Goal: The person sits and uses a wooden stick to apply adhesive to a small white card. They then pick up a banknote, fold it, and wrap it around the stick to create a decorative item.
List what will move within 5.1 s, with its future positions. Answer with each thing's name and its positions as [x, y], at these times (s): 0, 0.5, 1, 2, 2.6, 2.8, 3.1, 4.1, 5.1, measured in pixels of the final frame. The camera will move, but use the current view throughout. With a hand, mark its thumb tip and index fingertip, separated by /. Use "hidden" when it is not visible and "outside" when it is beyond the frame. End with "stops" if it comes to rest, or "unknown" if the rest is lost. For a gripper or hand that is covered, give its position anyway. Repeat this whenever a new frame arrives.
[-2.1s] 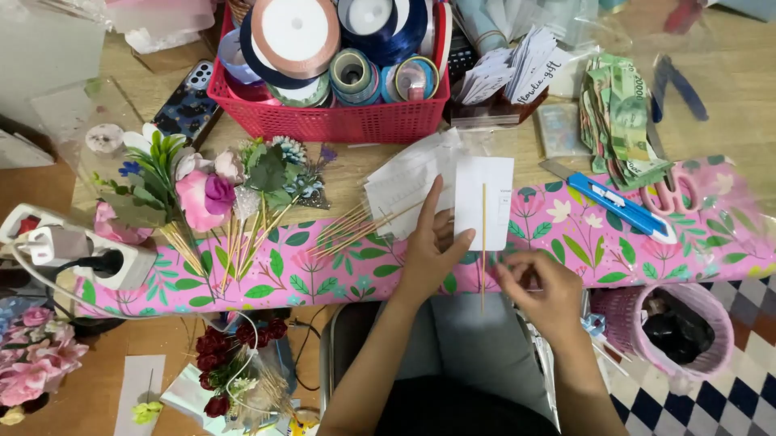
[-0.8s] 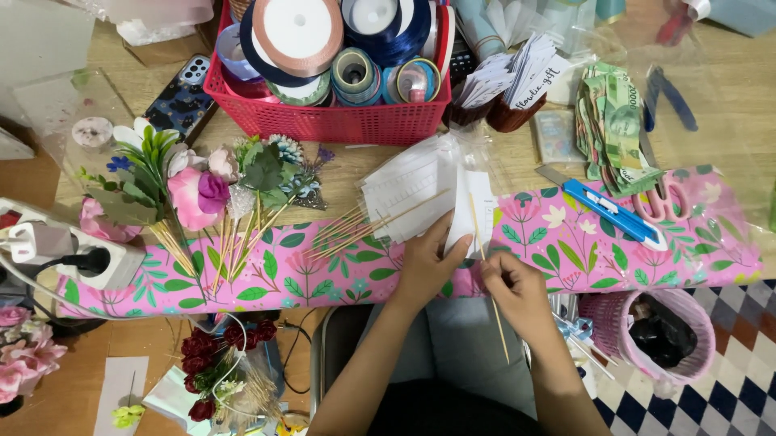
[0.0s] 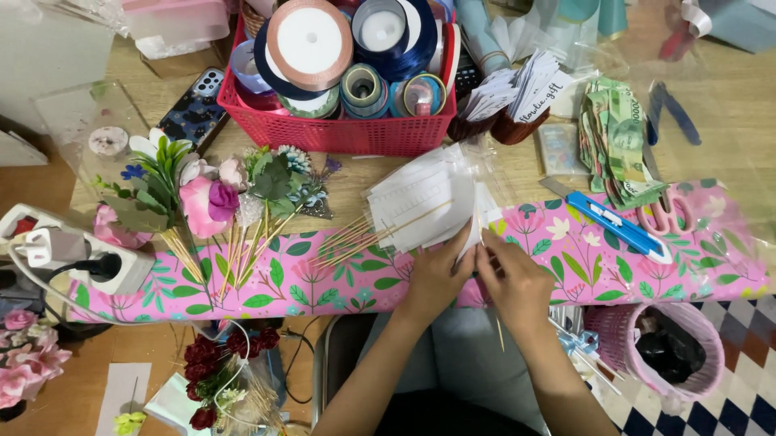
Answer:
white card in clear plastic sleeve: [480, 216] [476, 206] [478, 203] [476, 211] [470, 208] [467, 209] [465, 210] stops
thin wooden stick: [490, 288] [478, 266] [476, 272] [468, 264] [482, 274] [479, 274] [486, 270] [461, 266] [457, 268]
left hand: [468, 251]/[471, 220] [462, 246]/[458, 212] [463, 248]/[465, 212] [463, 248]/[455, 208] [460, 249]/[450, 210] [457, 243]/[446, 198] [455, 241]/[439, 194] [463, 252]/[455, 220] [461, 247]/[457, 211]
right hand: [482, 245]/[484, 238] [473, 240]/[474, 238] [474, 239]/[476, 236] [472, 237]/[471, 234] [474, 231]/[475, 227] [478, 232]/[478, 227] [482, 229]/[481, 224] [481, 237]/[480, 233] [599, 234]/[598, 233]

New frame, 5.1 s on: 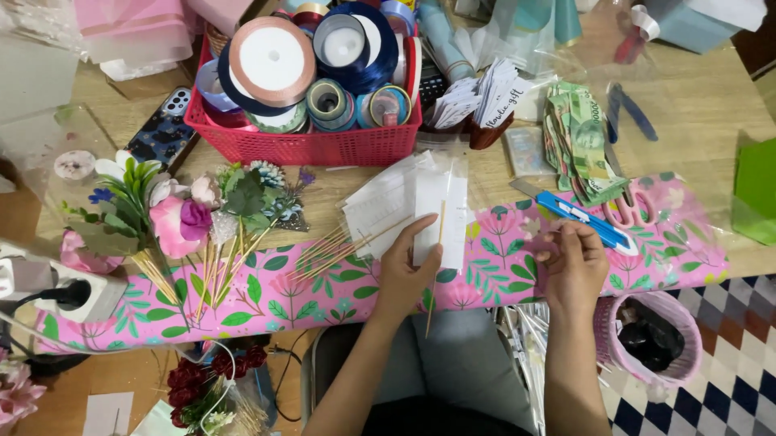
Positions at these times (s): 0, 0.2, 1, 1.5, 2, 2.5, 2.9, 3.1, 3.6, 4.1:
white card in clear plastic sleeve: [440, 218] [451, 222] [491, 232] [493, 234] [561, 264] [481, 238] [458, 240] [468, 248] [483, 257] [483, 267]
thin wooden stick: [435, 269] [442, 272] [481, 283] [485, 283] [539, 315] [484, 289] [483, 298] [490, 302] [499, 310] [512, 319]
left hand: [437, 248]/[432, 213] [449, 251]/[446, 219] [488, 268]/[484, 229] [490, 265]/[485, 228] [551, 292]/[539, 242] [484, 271]/[451, 225] [459, 268]/[421, 217] [465, 270]/[457, 225] [481, 282]/[480, 247] [482, 286]/[482, 247]
right hand: [570, 229]/[569, 228] [571, 240]/[571, 239] [584, 269]/[586, 266] [683, 276]/[682, 276] [653, 277]/[662, 268] [477, 317]/[490, 329] [484, 319]/[483, 325] [486, 306]/[495, 275] [493, 278]/[499, 262] [498, 290]/[500, 264]

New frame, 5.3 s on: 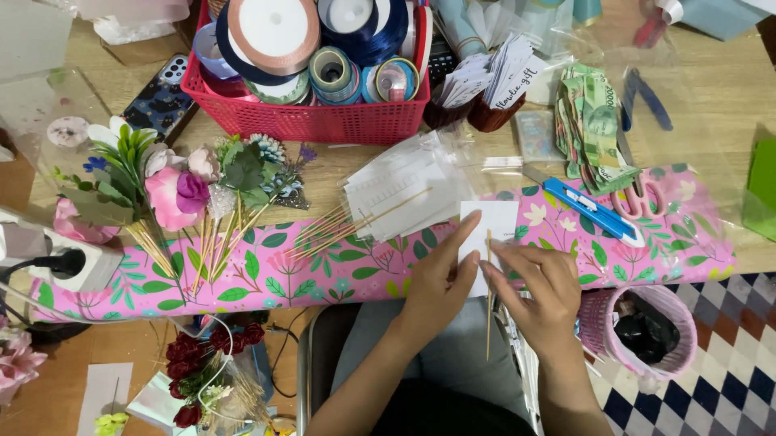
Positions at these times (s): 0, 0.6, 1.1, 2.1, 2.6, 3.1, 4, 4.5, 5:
white card in clear plastic sleeve: [487, 245] [497, 255] [490, 258] [482, 271] [481, 275] [485, 265] [483, 281] [485, 282] [487, 275]
thin wooden stick: [489, 294] [495, 310] [495, 290] [491, 308] [488, 317] [489, 294] [489, 318] [487, 316] [485, 311]
left hand: [475, 255]/[477, 209] [483, 275]/[480, 223] [478, 254]/[481, 253] [475, 255]/[474, 271] [476, 257]/[471, 282] [484, 256]/[458, 299] [481, 262]/[464, 300] [484, 264]/[469, 301] [488, 263]/[466, 300]
right hand: [485, 263]/[493, 247] [522, 247]/[535, 226] [500, 257]/[500, 248] [495, 260]/[494, 260] [491, 263]/[492, 264] [496, 259]/[499, 259] [496, 268]/[498, 270] [497, 271]/[499, 272] [497, 270]/[510, 266]

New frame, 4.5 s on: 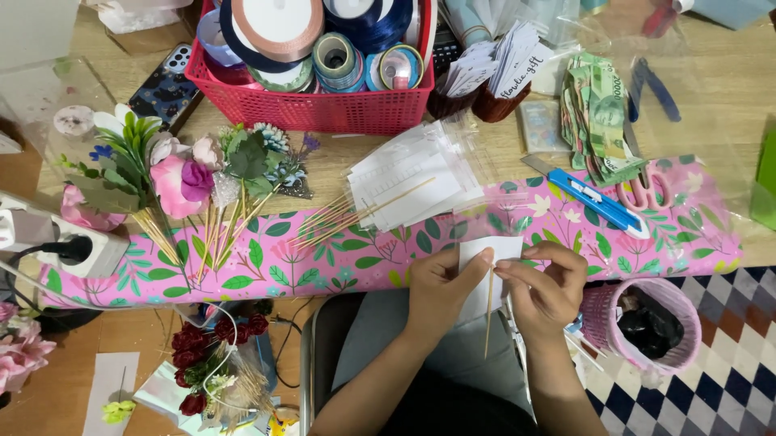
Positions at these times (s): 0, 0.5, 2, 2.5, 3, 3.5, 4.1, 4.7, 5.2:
left hand: [488, 254]/[472, 291] [491, 254]/[470, 291] [490, 246]/[466, 283] [495, 245]/[486, 272] [489, 245]/[476, 277] [482, 252]/[478, 275] [474, 251]/[473, 263] [474, 249]/[474, 260] [477, 247]/[476, 255]
right hand: [501, 262]/[502, 263] [501, 261]/[513, 257] [515, 268]/[525, 259] [511, 259]/[515, 260] [499, 258]/[507, 253] [497, 259]/[505, 258] [493, 258]/[501, 257] [491, 256]/[499, 253] [490, 258]/[495, 261]

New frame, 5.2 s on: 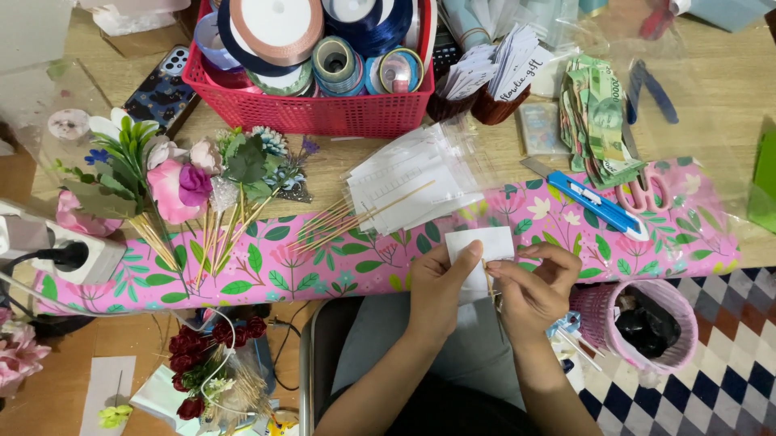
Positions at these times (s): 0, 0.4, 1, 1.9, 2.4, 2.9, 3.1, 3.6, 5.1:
white card in clear plastic sleeve: [480, 260] [478, 259] [482, 260] [485, 255] [490, 264] [491, 260] [493, 261] [493, 256] [463, 217]
thin wooden stick: [493, 298] [491, 295] [493, 294] [483, 278] [490, 306] [483, 299] [484, 305] [486, 293] [475, 259]
left hand: [477, 247]/[476, 255] [476, 245]/[475, 256] [477, 251]/[477, 265] [481, 248]/[466, 287] [483, 246]/[476, 273] [485, 244]/[475, 275] [490, 242]/[473, 278] [488, 237]/[478, 271] [450, 196]/[447, 186]
right hand: [490, 259]/[495, 261] [488, 258]/[495, 258] [493, 257]/[502, 253] [495, 251]/[497, 252] [505, 262]/[506, 264] [502, 252]/[504, 253] [503, 255]/[506, 256] [502, 255]/[506, 257] [528, 222]/[533, 225]

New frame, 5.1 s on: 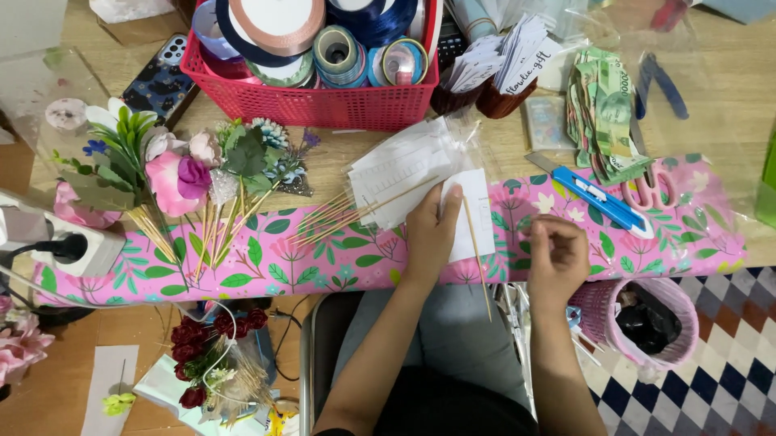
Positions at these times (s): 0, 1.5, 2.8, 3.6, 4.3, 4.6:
white card in clear plastic sleeve: [467, 214] [462, 208] [484, 222] [464, 232] [458, 224] [462, 232]
thin wooden stick: [478, 258] [493, 242] [527, 258] [522, 242] [507, 237] [532, 245]
left hand: [454, 194]/[450, 183] [459, 212]/[425, 161] [482, 246]/[489, 189] [465, 214]/[405, 164] [456, 202]/[399, 159] [462, 209]/[403, 158]
right hand: [532, 221]/[537, 224] [497, 250]/[497, 228] [500, 239]/[492, 226] [484, 235]/[478, 235] [471, 240]/[464, 242] [519, 233]/[508, 226]

